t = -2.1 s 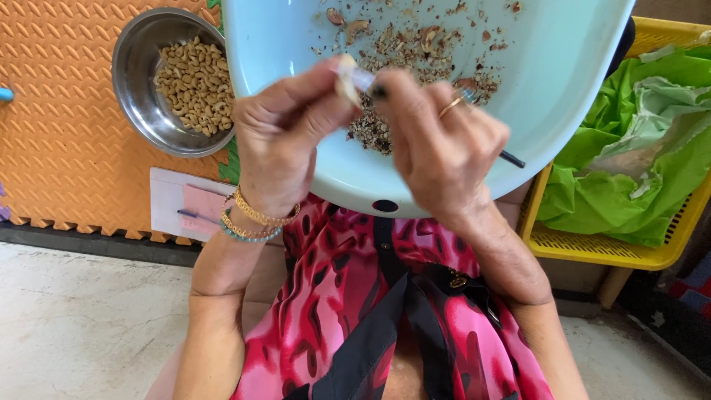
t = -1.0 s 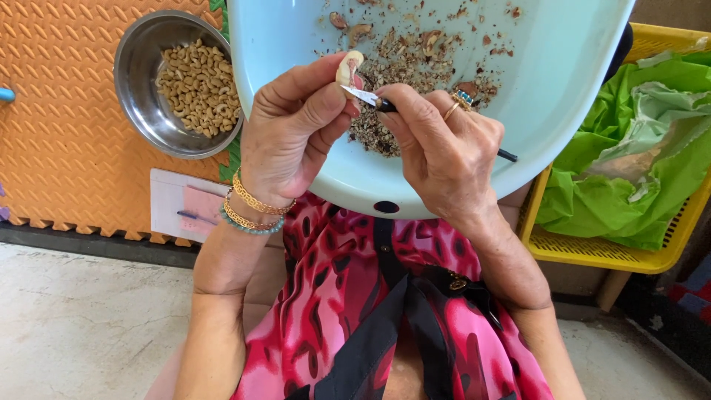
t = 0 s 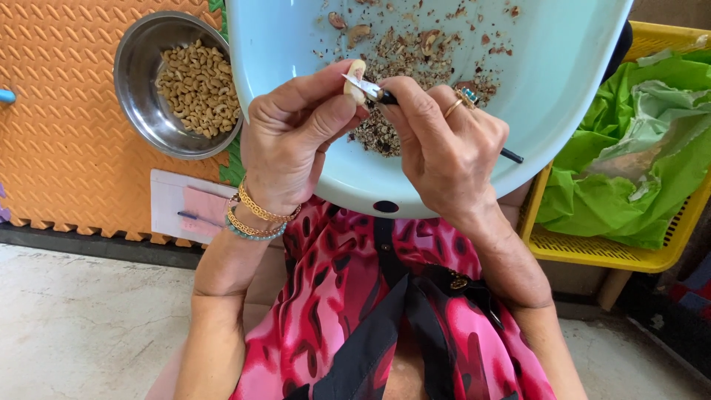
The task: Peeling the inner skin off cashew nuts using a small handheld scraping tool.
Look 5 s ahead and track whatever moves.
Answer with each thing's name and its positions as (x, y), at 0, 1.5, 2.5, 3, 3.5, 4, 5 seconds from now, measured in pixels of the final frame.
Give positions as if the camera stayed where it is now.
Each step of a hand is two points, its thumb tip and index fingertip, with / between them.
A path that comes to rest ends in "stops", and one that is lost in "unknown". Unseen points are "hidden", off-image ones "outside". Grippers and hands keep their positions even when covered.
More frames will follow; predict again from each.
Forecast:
black-handled scraping knife: (432, 118) (431, 119) (434, 117) (454, 105) (438, 123) (452, 111) (429, 112)
left hand: (352, 107)/(347, 65) (347, 108)/(346, 67) (346, 106)/(358, 60) (340, 105)/(354, 64) (345, 110)/(361, 69) (342, 111)/(355, 71) (343, 109)/(352, 67)
right hand: (389, 103)/(391, 80) (389, 103)/(391, 83) (393, 99)/(394, 85) (414, 86)/(421, 60) (393, 103)/(395, 89) (416, 96)/(414, 71) (399, 99)/(392, 88)

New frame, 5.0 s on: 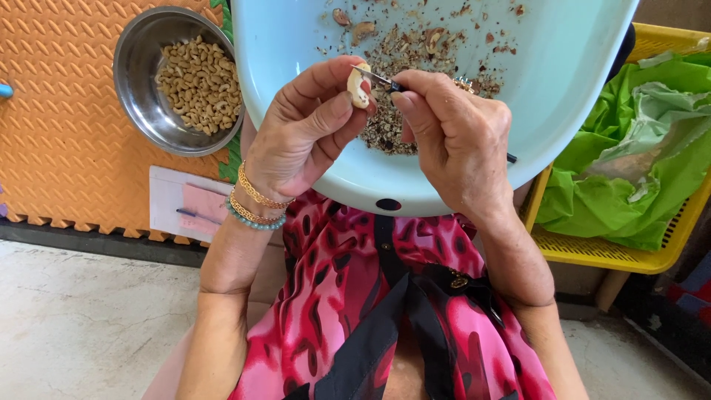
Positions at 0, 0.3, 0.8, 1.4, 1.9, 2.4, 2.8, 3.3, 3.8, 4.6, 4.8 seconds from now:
black-handled scraping knife: (433, 111) (432, 112) (436, 109) (458, 103) (442, 120) (461, 76) (467, 63) (428, 48) (483, 47) (632, 43) (626, 51)
pale peeled cashew: (357, 86) (356, 87) (356, 77) (355, 81) (355, 78) (310, 86) (291, 15) hidden hidden hidden hidden
light blue plastic basin: (428, 78) (428, 78) (428, 78) (428, 78) (428, 78) (428, 78) (428, 78) (428, 78) (425, 70) (421, 55) (417, 57)
left hand: (346, 107)/(356, 64) (343, 107)/(356, 66) (344, 99)/(354, 53) (339, 97)/(358, 60) (340, 98)/(356, 56) (301, 107)/(302, 68) (276, 28)/(287, 15) (184, 101)/(178, 96) (331, 50)/(348, 43) (450, 18)/outside (448, 49)/(457, 18)
right hand: (403, 97)/(396, 86) (400, 97)/(394, 89) (395, 97)/(394, 71) (419, 92)/(425, 59) (394, 113)/(393, 88) (426, 44)/(422, 21) (445, 52)/(436, 49) (397, 30)/(375, 39) unknown

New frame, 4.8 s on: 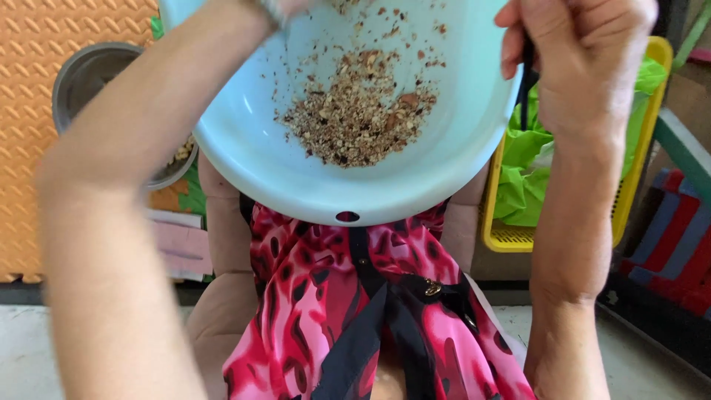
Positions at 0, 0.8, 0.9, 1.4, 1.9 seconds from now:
black-handled scraping knife: (527, 64) (427, 24) (459, 7) (537, 97) (541, 73)
cashew with brown skin: hidden (393, 49) (386, 15) hidden hidden
left hand: (386, 70)/(391, 42) (396, 75)/(402, 23) (387, 36)/(372, 21) (402, 48)/(382, 41) (393, 95)/(388, 107)
right hand: outside/(503, 16) (410, 44)/(417, 22) (432, 21)/(434, 24) (541, 20)/(523, 37) (511, 68)/(525, 45)

